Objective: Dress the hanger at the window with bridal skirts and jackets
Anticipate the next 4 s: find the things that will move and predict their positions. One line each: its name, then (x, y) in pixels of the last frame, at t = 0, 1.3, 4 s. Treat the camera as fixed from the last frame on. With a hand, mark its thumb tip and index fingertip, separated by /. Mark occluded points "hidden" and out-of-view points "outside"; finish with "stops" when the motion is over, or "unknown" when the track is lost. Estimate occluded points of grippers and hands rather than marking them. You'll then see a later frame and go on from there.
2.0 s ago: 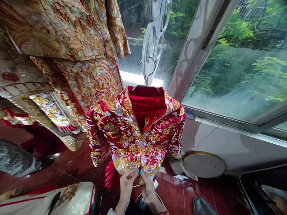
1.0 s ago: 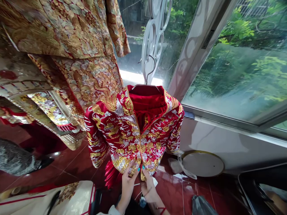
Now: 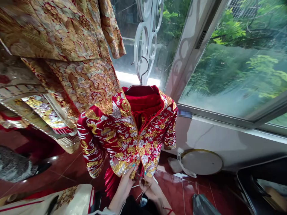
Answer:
left hand: (136, 169)/(135, 168) (140, 171)/(137, 167) (136, 177)/(138, 170)
right hand: (144, 175)/(145, 174) (144, 171)/(145, 168) (146, 172)/(145, 168)

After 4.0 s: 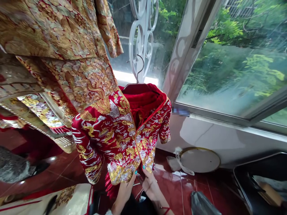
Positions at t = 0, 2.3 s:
left hand: (133, 175)/(136, 168) (134, 171)/(134, 174)
right hand: (144, 170)/(143, 166) (145, 169)/(146, 171)

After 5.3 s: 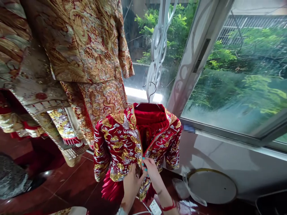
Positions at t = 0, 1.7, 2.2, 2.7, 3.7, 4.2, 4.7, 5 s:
left hand: (140, 170)/(138, 164) (89, 130)/(94, 129) (97, 124)/(93, 124) (102, 134)/(98, 135) unknown
right hand: (141, 155)/(143, 161) (176, 117)/(172, 113) (174, 115)/(172, 113) (172, 122)/(172, 116) (164, 150)/(157, 155) unknown

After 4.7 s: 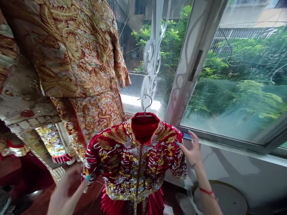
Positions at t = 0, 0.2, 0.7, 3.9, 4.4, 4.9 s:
wooden hanger with black ends: hidden hidden hidden outside outside (136, 214)
left hand: (89, 178)/(85, 167) (105, 142)/(100, 131) unknown
right hand: (181, 144)/(188, 133) (176, 133)/(172, 126) (176, 138)/(174, 129) unknown

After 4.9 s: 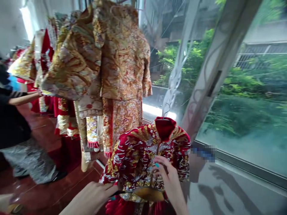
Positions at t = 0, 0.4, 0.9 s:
wooden hanger with black ends: (149, 194) (176, 147) (171, 121)
left hand: (117, 191)/(123, 193) (147, 151)/(150, 150) (148, 128)/(149, 127)
right hand: (157, 163)/(151, 160) (180, 126)/(175, 121) (179, 100)/(177, 98)

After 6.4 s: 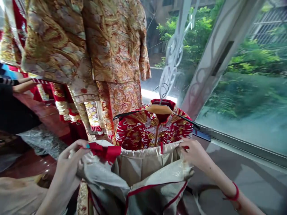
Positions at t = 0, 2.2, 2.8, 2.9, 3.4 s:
cream skirt with red trim: (139, 179) (156, 164) (151, 172) (148, 173) (152, 173)
left hand: (97, 143)/(89, 147) (150, 125)/(150, 123) (154, 124)/(153, 121) (153, 125)/(154, 122) (153, 129)/(157, 129)
right hand: (184, 149)/(178, 154) (191, 160)/(182, 154) (152, 146)/(151, 155) (147, 146)/(143, 150) (155, 139)/(154, 132)

